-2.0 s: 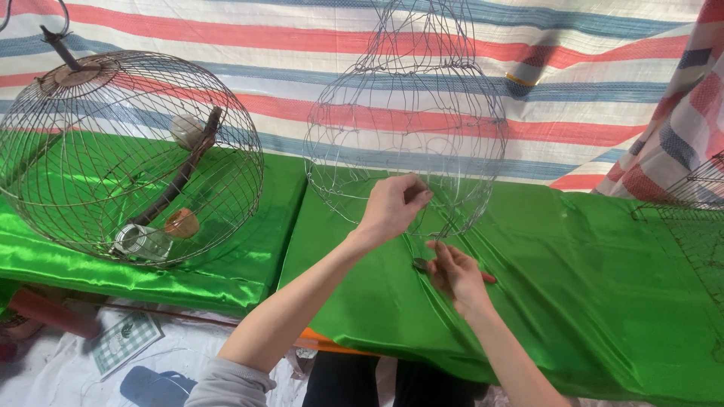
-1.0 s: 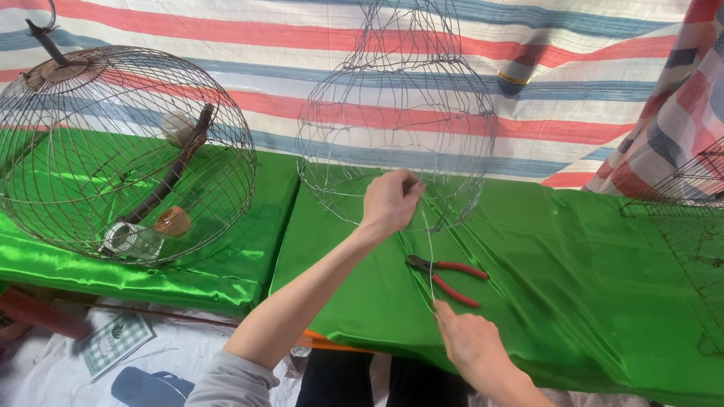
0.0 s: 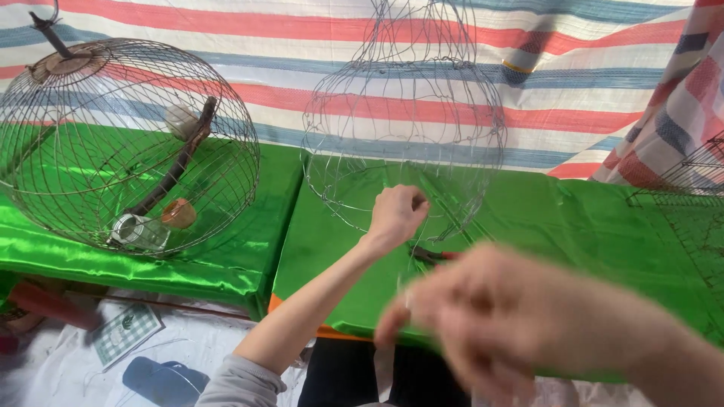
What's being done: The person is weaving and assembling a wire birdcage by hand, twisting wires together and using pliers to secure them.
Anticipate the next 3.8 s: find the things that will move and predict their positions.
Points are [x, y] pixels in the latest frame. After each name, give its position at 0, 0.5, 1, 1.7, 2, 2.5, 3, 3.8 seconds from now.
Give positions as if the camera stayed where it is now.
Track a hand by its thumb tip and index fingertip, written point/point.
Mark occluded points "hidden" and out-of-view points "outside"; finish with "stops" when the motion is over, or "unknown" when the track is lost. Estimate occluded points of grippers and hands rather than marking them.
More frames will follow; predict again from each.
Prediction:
unfinished silver wire birdcage: [405, 131] [403, 130] [402, 130] [401, 134] [397, 140] [402, 146] [401, 150] [401, 157]
long silver wire strand: [405, 266] [435, 122] [418, 124] [415, 133] [405, 148] [411, 166] [426, 181] [416, 181]
left hand: [426, 203]/[425, 207] [420, 212]/[418, 219] [417, 228]/[415, 227] [401, 233]/[412, 236] [404, 240]/[388, 263] [404, 260]/[393, 270] [405, 273]/[403, 273] [363, 256]/[373, 251]
right hand: [434, 333]/[479, 382] outside [442, 14]/outside [434, 43]/[424, 28] [430, 58]/[411, 59] [449, 80]/[418, 106] [419, 226]/[423, 225] [400, 230]/[400, 236]

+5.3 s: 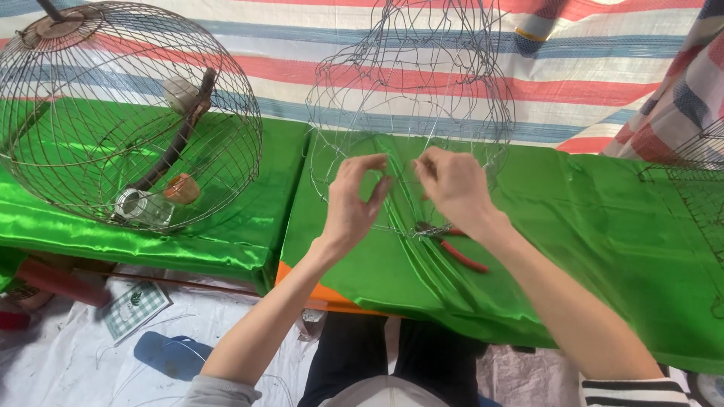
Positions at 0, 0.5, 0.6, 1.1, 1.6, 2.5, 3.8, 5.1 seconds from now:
unfinished silver wire birdcage: [411, 119] [414, 93] [415, 90] [418, 86] [420, 85] [420, 80] [416, 89] [413, 85]
long silver wire strand: [430, 136] [431, 121] [432, 117] [432, 115] [429, 116] [432, 116] [426, 128] [416, 124]
right hand: [419, 166]/[419, 177] [436, 95]/[433, 105] [439, 89]/[434, 100] [437, 85]/[437, 96] [437, 86]/[437, 96] [449, 52]/[447, 65] [440, 71]/[437, 87] [434, 70]/[419, 75]

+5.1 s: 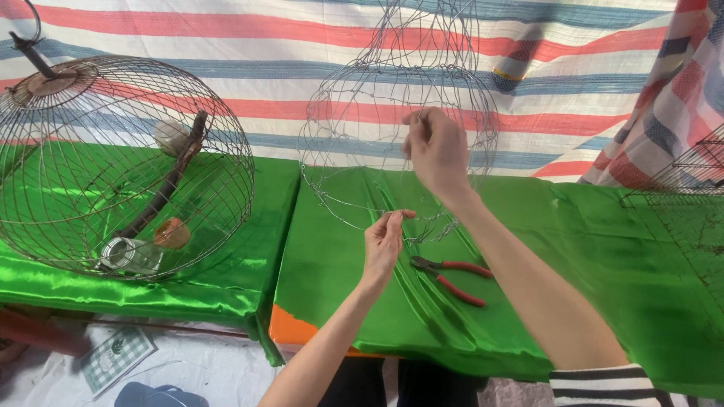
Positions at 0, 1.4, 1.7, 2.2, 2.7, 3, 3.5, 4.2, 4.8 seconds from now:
unfinished silver wire birdcage: [399, 133] [395, 136] [394, 141] [395, 139] [395, 146] [395, 158] stops
left hand: [398, 214]/[413, 216] [391, 223]/[405, 227] [381, 228]/[404, 225] [383, 260]/[386, 230] [369, 276]/[383, 248] [359, 294]/[379, 270] [355, 294]/[368, 276] [380, 284]/[381, 275] [377, 286]/[387, 275]
right hand: [419, 122]/[405, 126] [414, 105]/[403, 113] [406, 116]/[398, 117] [412, 103]/[403, 105] [400, 137]/[392, 137] [392, 202]/[385, 197] [390, 209]/[384, 204] stops

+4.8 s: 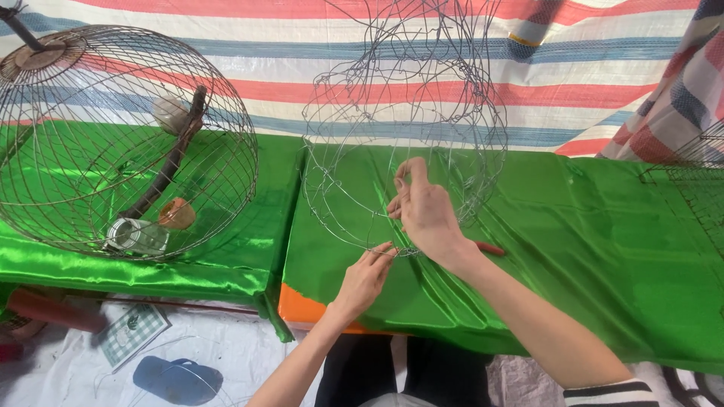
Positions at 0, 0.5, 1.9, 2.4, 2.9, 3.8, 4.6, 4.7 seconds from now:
long silver wire strand: [407, 150] [409, 150] [408, 153] [410, 154] [414, 154] [414, 165] [404, 161] [405, 156]
left hand: [388, 264]/[398, 252] [388, 260]/[393, 250] [387, 260]/[391, 251] [377, 237]/[380, 226] [395, 225]/[401, 204] [401, 222]/[402, 223] [391, 212]/[396, 216] [393, 202]/[398, 206]
right hand: [403, 180]/[397, 180] [403, 182]/[397, 181] [405, 189]/[397, 182] [405, 189]/[398, 182] [412, 183]/[406, 183] [406, 273]/[401, 261] [423, 283]/[417, 270] [462, 272]/[459, 259]

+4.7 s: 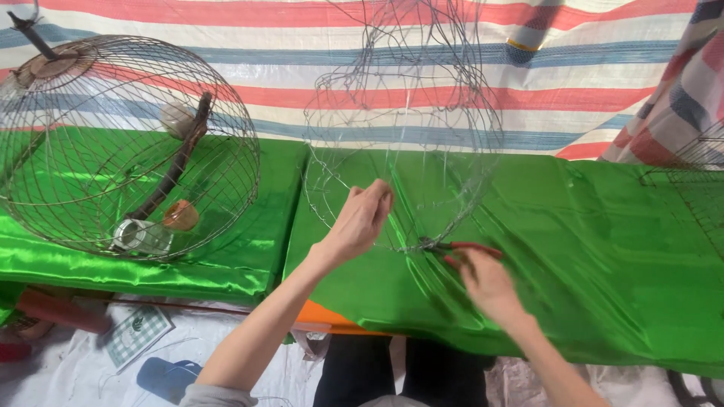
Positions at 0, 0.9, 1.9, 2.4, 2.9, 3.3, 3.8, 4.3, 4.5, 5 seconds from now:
unfinished silver wire birdcage: [404, 133] [414, 112] [409, 101] [412, 91] stops
red-handled pliers: [449, 249] [469, 245] [549, 230] [493, 185] [435, 171] [427, 166] [420, 164] stops
long silver wire strand: [398, 156] [404, 139] [404, 126] [408, 120] [403, 120] [402, 122] stops
left hand: [386, 201]/[392, 205] [403, 136]/[410, 143] [406, 88]/[414, 105] [409, 65]/[418, 84] [406, 64]/[414, 81] [405, 65]/[412, 84] [404, 68]/[412, 87] stops
right hand: [458, 271]/[455, 258] [467, 282]/[474, 243] [456, 272]/[446, 266] [414, 238]/[416, 217] [396, 226]/[395, 210] stops

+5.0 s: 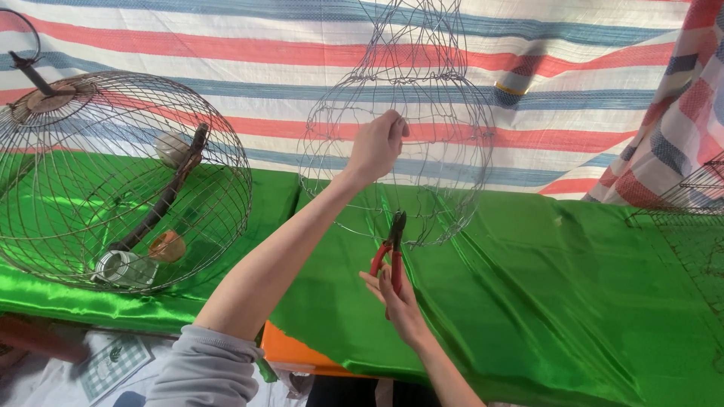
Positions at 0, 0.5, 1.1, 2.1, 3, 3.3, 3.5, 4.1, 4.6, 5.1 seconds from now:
unfinished silver wire birdcage: [398, 140] [398, 141] [399, 142] [404, 145] [415, 157] stops
red-handled pliers: [393, 246] [389, 247] [387, 249] [457, 251] [455, 251] [451, 249] stops
long silver wire strand: [395, 171] [393, 172] [394, 173] [393, 186] [416, 206] stops
left hand: [397, 120]/[405, 137] [397, 120]/[404, 138] [396, 120]/[403, 138] [397, 143]/[403, 156] [421, 167]/[428, 176] [421, 167]/[428, 176] [420, 167]/[427, 175] stops
right hand: [382, 274]/[382, 247] [379, 270]/[376, 251] [379, 272]/[371, 262] [479, 286]/[474, 242] [494, 279]/[470, 232] [487, 271]/[464, 226] [489, 273]/[467, 229] [482, 262]/[468, 225] stops

